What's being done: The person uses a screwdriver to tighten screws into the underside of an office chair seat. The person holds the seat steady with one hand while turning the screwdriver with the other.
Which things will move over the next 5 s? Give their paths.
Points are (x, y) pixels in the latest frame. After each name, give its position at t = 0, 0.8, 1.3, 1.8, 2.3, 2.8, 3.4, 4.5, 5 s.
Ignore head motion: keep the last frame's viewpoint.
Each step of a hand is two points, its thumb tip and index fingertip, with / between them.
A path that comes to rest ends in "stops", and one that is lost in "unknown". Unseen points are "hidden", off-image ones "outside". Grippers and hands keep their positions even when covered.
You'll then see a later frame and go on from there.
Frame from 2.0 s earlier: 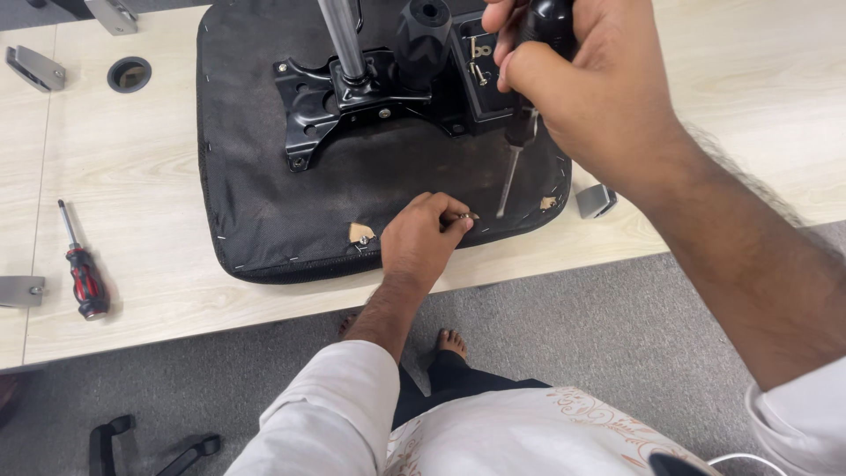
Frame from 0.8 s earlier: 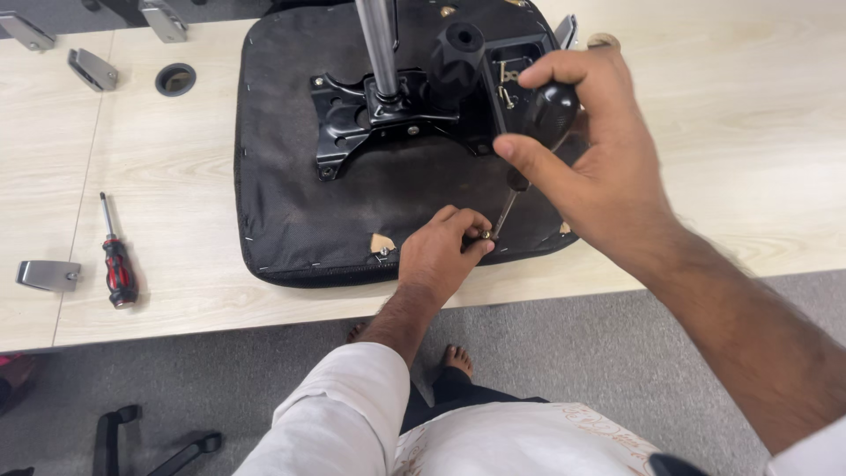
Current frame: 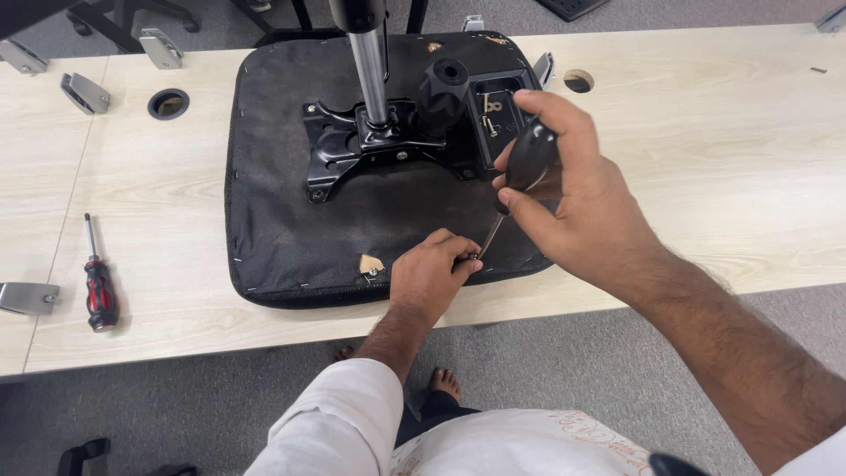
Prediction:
black-handled screwdriver: (513, 188) (513, 186) (511, 179) (495, 187) (479, 190) (485, 188) (489, 200) (477, 206) (496, 206)
right hand: (510, 194)/(526, 99) (508, 195)/(515, 99) (509, 185)/(519, 86) (489, 200)/(484, 104) (481, 203)/(451, 114) (489, 208)/(463, 121) (472, 217)/(457, 147) (458, 231)/(427, 169) (487, 223)/(467, 165)

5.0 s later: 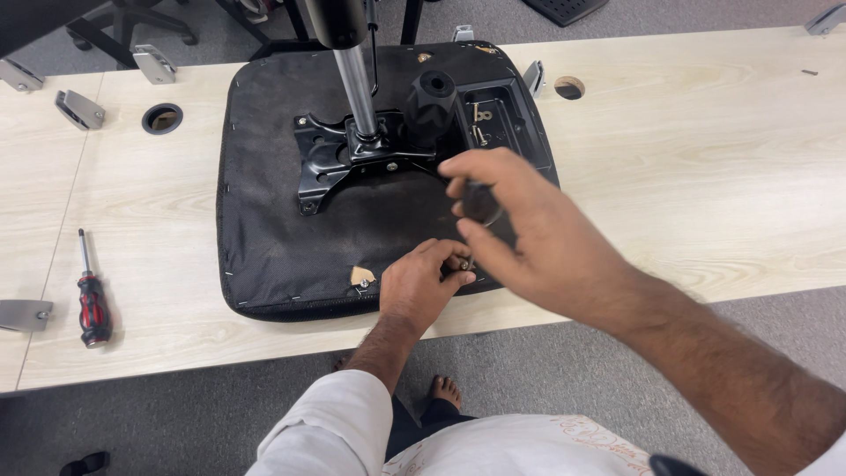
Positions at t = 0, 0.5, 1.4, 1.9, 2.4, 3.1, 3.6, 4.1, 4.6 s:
black-handled screwdriver: (478, 214) (523, 211) stops
left hand: (474, 280)/(463, 259) (467, 267)/(468, 263) (473, 267)/(451, 260) (475, 267)/(455, 256) (472, 266)/(454, 257) (472, 267)/(456, 269) (472, 264)/(460, 267) (471, 262)/(463, 262) (464, 264)/(471, 260)
right hand: (471, 231)/(448, 174) (517, 214)/(513, 155) (524, 204)/(538, 139) (524, 201)/(539, 134) (530, 200)/(549, 137) (527, 202)/(541, 139) stops

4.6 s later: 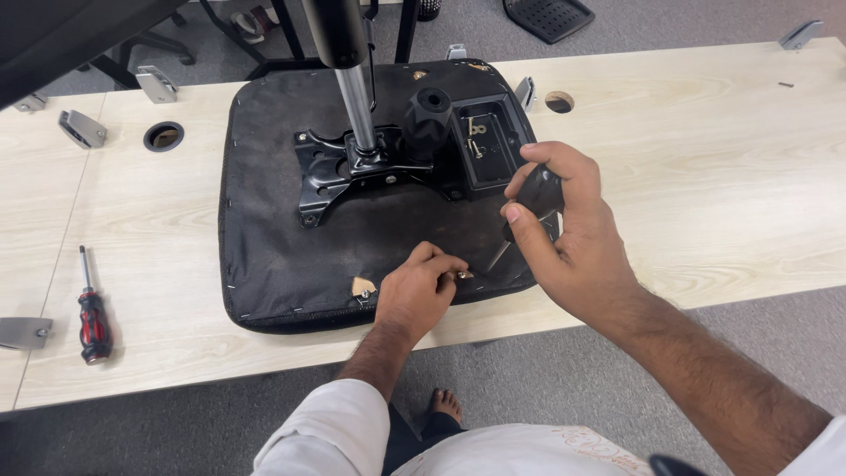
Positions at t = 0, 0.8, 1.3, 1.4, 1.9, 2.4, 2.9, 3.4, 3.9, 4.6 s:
black-handled screwdriver: (521, 219) (523, 219) (518, 217) (515, 217) (522, 180) (515, 192) (511, 196) (503, 191) (495, 196) (460, 214)
left hand: (459, 273)/(465, 269) (460, 276)/(463, 272) (458, 275)/(457, 264) (459, 271)/(444, 270) (442, 274)/(448, 270) (458, 269)/(447, 265) (458, 271)/(446, 272) (457, 269)/(446, 272) (459, 268)/(447, 272) (467, 278)/(461, 275)
right hand: (517, 213)/(529, 151) (519, 211)/(533, 150) (513, 212)/(528, 145) (507, 213)/(526, 144) (533, 172)/(549, 119) (533, 181)/(530, 105) (512, 160)/(531, 122) (500, 158)/(511, 123) (493, 165)/(503, 132) (452, 226)/(424, 166)

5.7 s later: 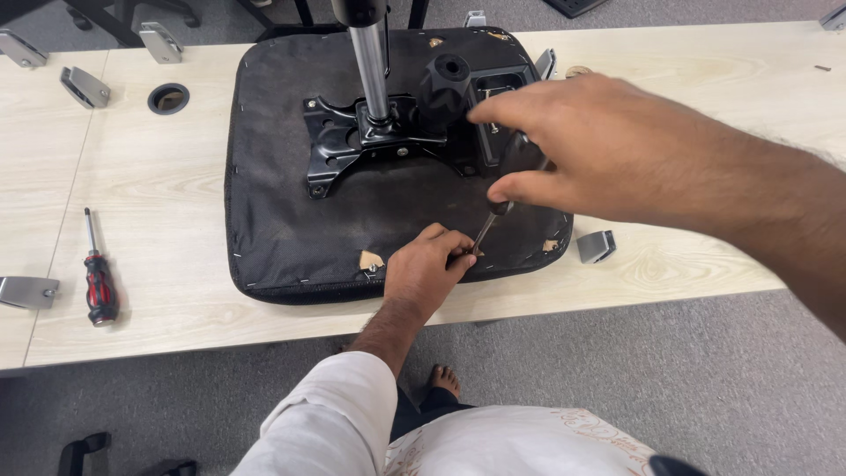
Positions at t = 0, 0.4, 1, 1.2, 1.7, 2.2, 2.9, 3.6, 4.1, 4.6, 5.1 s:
black-handled screwdriver: (506, 189) (500, 186) (531, 195) (528, 197) (540, 190) (549, 196) (578, 210) (669, 227) (676, 260) (698, 236) (699, 214)
left hand: (475, 260)/(469, 252) (475, 258)/(471, 251) (470, 258)/(466, 257) (472, 257)/(467, 257) (471, 257)/(466, 254) (471, 253)/(466, 252) (522, 154)/(518, 139) (526, 134)/(512, 134) (559, 240)/(558, 243) (555, 249)/(558, 246) (559, 258)/(550, 248)
right hand: (503, 196)/(490, 114) (492, 184)/(473, 121) (530, 182)/(525, 136) (528, 186)/(523, 128) (537, 174)/(537, 126) (548, 178)/(553, 134) (584, 192)/(608, 159) (719, 203)/(758, 162) (732, 241)/(763, 199) (739, 208)/(780, 172) (745, 181)/(782, 145)

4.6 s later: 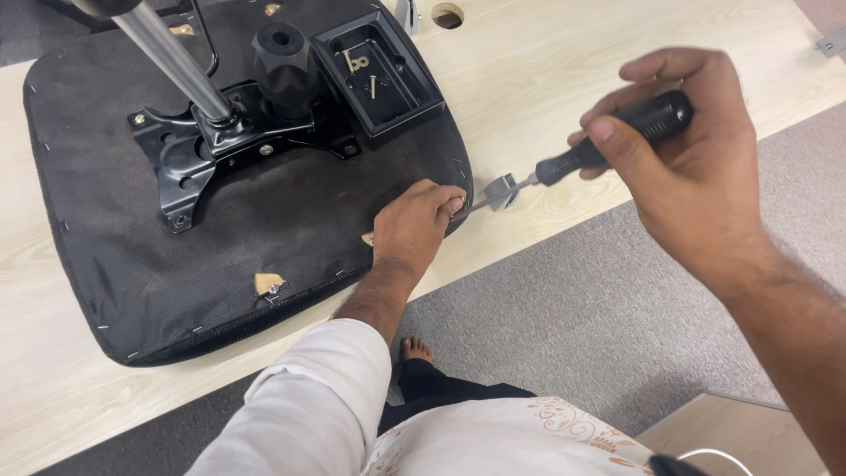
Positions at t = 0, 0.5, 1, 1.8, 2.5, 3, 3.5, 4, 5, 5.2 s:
black-handled screwdriver: (576, 160) (572, 137) (554, 121) (521, 114) (501, 120) (502, 122) (495, 129) (501, 142) (564, 94) (567, 98)
right hand: (607, 121)/(637, 72) (607, 90)/(633, 41) (570, 79)/(587, 35) (524, 67)/(550, 21) (495, 115)/(484, 35) (490, 123)/(495, 13) (498, 130)/(504, 41) (501, 150)/(516, 77) (602, 65)/(616, 57) (604, 58)/(618, 49)

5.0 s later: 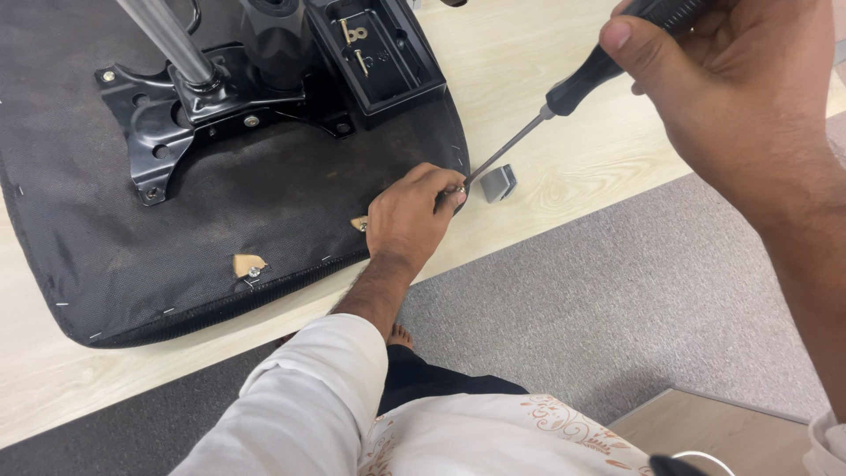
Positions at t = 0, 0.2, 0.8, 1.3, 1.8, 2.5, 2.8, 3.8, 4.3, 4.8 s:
black-handled screwdriver: (590, 77) (593, 81) (620, 96) (559, 79) (548, 91) (543, 90) (540, 94) (490, 113) (505, 100) (525, 101)
right hand: (635, 47)/(649, 39) (640, 39)/(654, 30) (655, 50)/(690, 29) (585, 41)/(608, 24) (561, 50)/(597, 16) (554, 50)/outside (551, 60)/outside (489, 112)/(436, 6) (503, 96)/outside (509, 85)/(508, 16)

